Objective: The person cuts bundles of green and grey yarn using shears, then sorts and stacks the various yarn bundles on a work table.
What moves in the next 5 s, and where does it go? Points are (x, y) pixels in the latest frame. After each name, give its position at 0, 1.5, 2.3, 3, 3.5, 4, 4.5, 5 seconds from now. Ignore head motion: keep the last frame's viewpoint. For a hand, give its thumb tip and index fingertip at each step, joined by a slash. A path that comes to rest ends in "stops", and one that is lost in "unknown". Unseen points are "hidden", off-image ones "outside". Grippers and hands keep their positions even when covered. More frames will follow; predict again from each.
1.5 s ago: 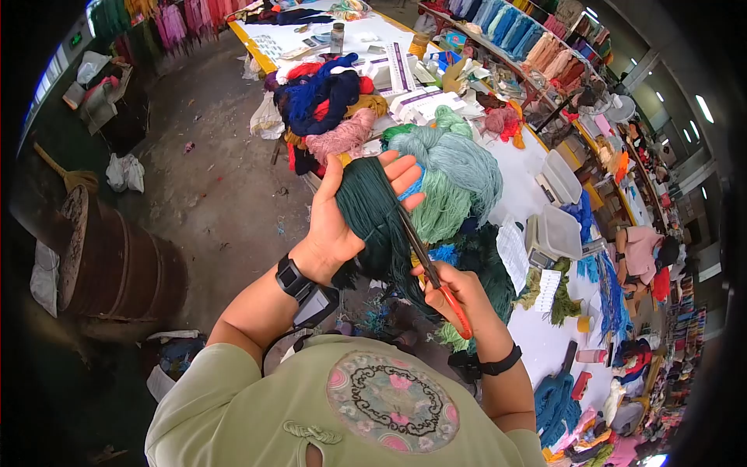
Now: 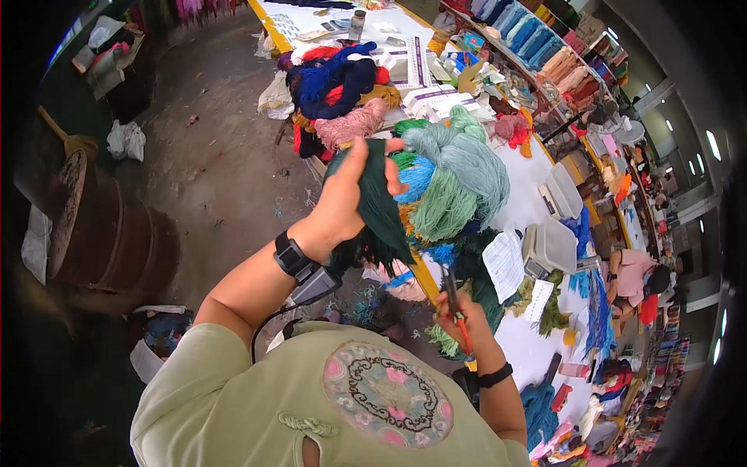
red-handled shears: (455, 308) (436, 278) (421, 257) (492, 371) (513, 345) stops
dark green yarn bundle: (373, 204) (378, 210) (413, 214) (396, 223) (436, 262) (490, 283) (498, 268) (472, 275)
left hand: (356, 138)/(401, 146) (348, 152)/(418, 170) (400, 194)/(439, 216) (415, 182)/(422, 198) (461, 212)/(463, 227) (544, 257)/(523, 299) (573, 293)/(546, 274) (516, 282)/(527, 253)
right hand: (437, 321)/(439, 300) (426, 291)/(422, 266) (421, 255)/(424, 229) (488, 363)/(489, 375) (507, 346)/(514, 349) (513, 287)/(511, 259) (506, 259)/(507, 245) (497, 272)/(506, 263)

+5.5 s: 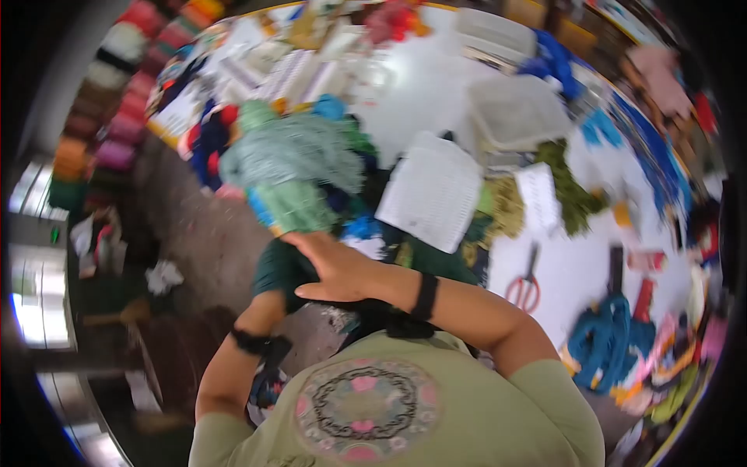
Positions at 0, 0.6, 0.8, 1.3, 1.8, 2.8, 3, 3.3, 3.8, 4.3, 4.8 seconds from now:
dark green yarn bundle: (280, 271) (262, 249) (236, 160) (276, 144) stops
olive green yarn bundle: (570, 189) (570, 189) (570, 189) (570, 189) (570, 189) (639, 190) (662, 177) (442, 11) (301, 130) (302, 144) (302, 144)
left hand: (311, 269)/(313, 254) (193, 256)/(190, 222) (187, 111)/(186, 85) (281, 149)/(279, 114) (286, 141)/(282, 111) (282, 140)/(281, 110) (279, 144)/(280, 110) (248, 171)/(235, 141) (230, 157)/(223, 127) (269, 150)/(259, 125) (270, 148)/(260, 122)
right hand: (305, 290)/(289, 237) (306, 244)/(305, 219) (251, 210)/(260, 177) (386, 201)/(390, 186) (537, 204)/(550, 197) (645, 187)/(654, 167) (675, 185)/(665, 152) (373, 31)/(378, 12) (248, 152)/(240, 125) (454, 233)/(463, 226) (458, 219)/(468, 219)

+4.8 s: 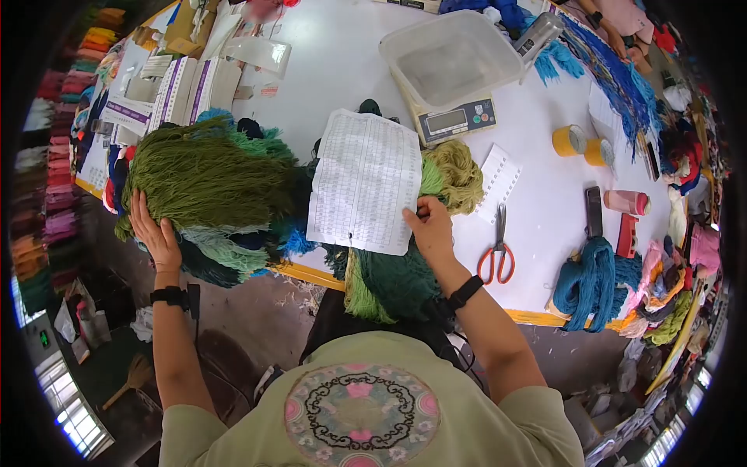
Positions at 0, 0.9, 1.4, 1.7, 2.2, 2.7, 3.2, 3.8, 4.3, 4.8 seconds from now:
printed paper sheet: (364, 182) (422, 205) (489, 231) (475, 242) stops
dark green yarn bundle: hidden (331, 236) (331, 236) (331, 236) (331, 236) (331, 236) (303, 211) (329, 252) (335, 251) (187, 303)
twisted forest green yarn bundle: (399, 280) (399, 280) (399, 280) (385, 247) (366, 211) (437, 199) stops
khaki yarn bundle: (455, 175) (455, 175) (455, 175) (455, 175) (417, 238) (378, 297) (374, 291) stops
lime green yarn bundle: (363, 292) (363, 292) (363, 292) (406, 179) (356, 305) hidden hidden hidden hidden hidden
left hand: (163, 218)/(142, 191) (162, 215)/(141, 192) (234, 261)/(215, 233) (357, 229)/(336, 216) (379, 257)/(353, 217) (397, 302)/(401, 267) (335, 229)/(323, 201) (364, 291)/(369, 269) (271, 279)/(259, 259) (187, 283)/(195, 266)
right hand: (405, 213)/(417, 207) (470, 229)/(476, 224) (512, 234)/(521, 222) (405, 223)/(416, 213) (397, 215)/(371, 209) (443, 254)/(441, 244) (374, 218)/(363, 198) (360, 234)/(360, 214) (382, 240)/(367, 218) (220, 279)/(203, 264)

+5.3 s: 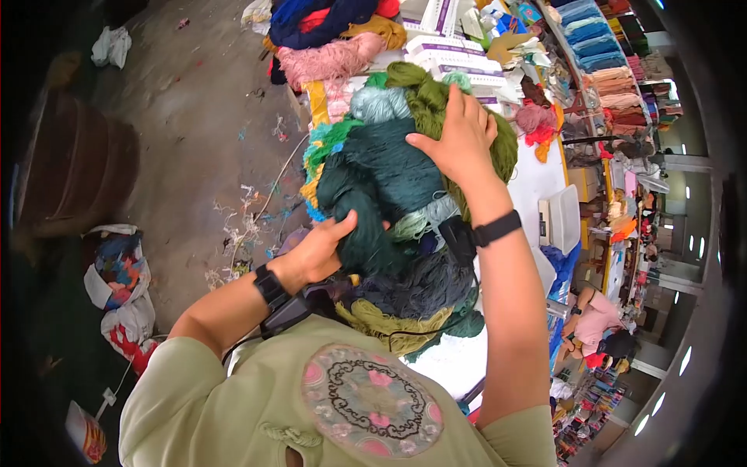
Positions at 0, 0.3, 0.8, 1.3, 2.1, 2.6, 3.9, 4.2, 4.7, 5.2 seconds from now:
dark green yarn bundle: (394, 163) (414, 162) (489, 145) (489, 145) hidden hidden hidden hidden hidden hidden
olive green yarn bundle: (461, 128) (506, 121) (542, 184) (554, 145) (458, 165) stops
dark green yarn bundle: (356, 216) (306, 192) (424, 98) (432, 155) (394, 166) stops
grey yarn bundle: (423, 284) (423, 284) (423, 284) (423, 284) (423, 284) (447, 273) (444, 246) (412, 231) (282, 224) (266, 201)
left hand: (353, 208)/(378, 214) (301, 199)/(331, 202) (455, 104)/(454, 97) (444, 130)/(450, 99) (337, 274)/(343, 264) (428, 305)/(453, 312) (463, 171)/(470, 171) (189, 72)/(238, 47) (262, 192)/(281, 116) (215, 237)/(231, 191)
right hand: (428, 126)/(456, 87) (511, 115)/(515, 93) (587, 187)/(578, 161) (560, 137)/(578, 116) outside (409, 398)/(419, 383) (555, 326)/(559, 303) (609, 366)/(615, 338) (335, 345)/(344, 328) (308, 229)/(355, 205)

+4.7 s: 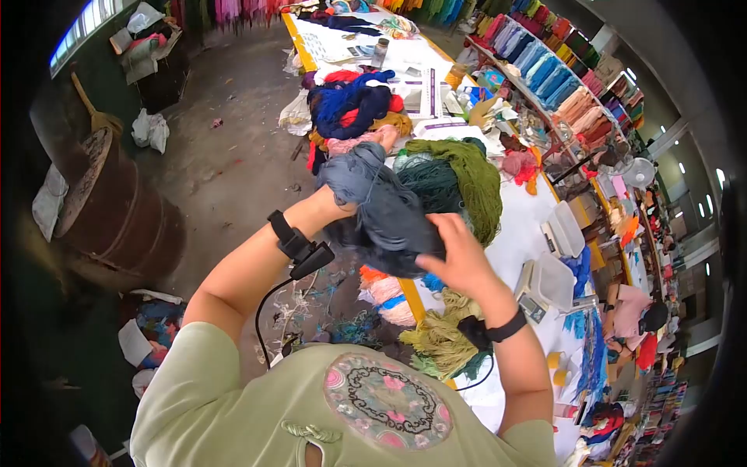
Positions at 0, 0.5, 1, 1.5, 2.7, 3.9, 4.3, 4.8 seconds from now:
red-handled shears: hidden hidden hidden hidden hidden (498, 389) (552, 387) (525, 305)
grey yarn bundle: (379, 212) (361, 211) (374, 206) (407, 231) (405, 255) (458, 305) (448, 307) (472, 300)
khaki yarn bundle: (446, 333) (446, 333) (446, 333) (446, 333) (471, 317) (473, 282) stops
left hand: (385, 172)/(395, 137) (344, 211)/(362, 179) (289, 194)/(295, 180) (397, 274)/(410, 266) (417, 210)/(429, 196) (473, 286)/(473, 292) (466, 295)/(465, 300) (498, 318)/(506, 308)
right hand: (430, 250)/(435, 224) (401, 203)/(425, 179) (459, 189)/(476, 158) (370, 209)/(359, 177) (469, 348)/(474, 348) (497, 396)/(491, 399) (544, 400)/(547, 400) (528, 329)/(529, 320)

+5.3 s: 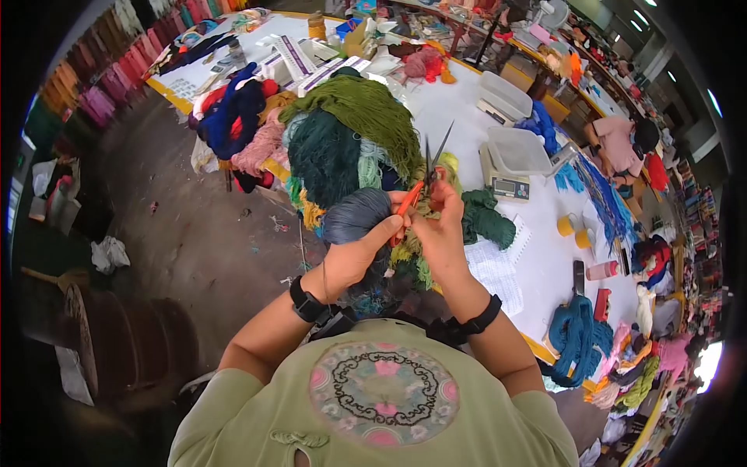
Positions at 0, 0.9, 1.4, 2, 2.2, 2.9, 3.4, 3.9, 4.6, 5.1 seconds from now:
red-handled shears: (427, 181) (404, 212) (384, 229) (415, 237) (438, 238) (397, 176) (327, 219) (292, 230) (291, 244) (292, 240)
grey yarn bundle: (356, 224) (311, 194) (306, 187) (296, 194) (303, 195) (295, 173) (289, 154) (245, 217) (237, 234) (245, 238)
left hand: (399, 216)/(412, 200) (262, 147)/(317, 123) (261, 148)/(308, 125) (268, 146)/(297, 132) (365, 215)/(353, 141) (233, 131)/(281, 108) (259, 118)/(272, 108) (201, 184)/(228, 216) (215, 206)/(241, 235) (208, 196)/(236, 215)
right hand: (409, 213)/(440, 184) (397, 236)/(387, 206) (379, 253)/(372, 233) (403, 260)/(399, 233) (417, 262)/(419, 227) (373, 172)/(384, 149) (337, 196)/(304, 215) (281, 259)/(286, 237) (285, 258)/(290, 262) (290, 250)/(295, 267)

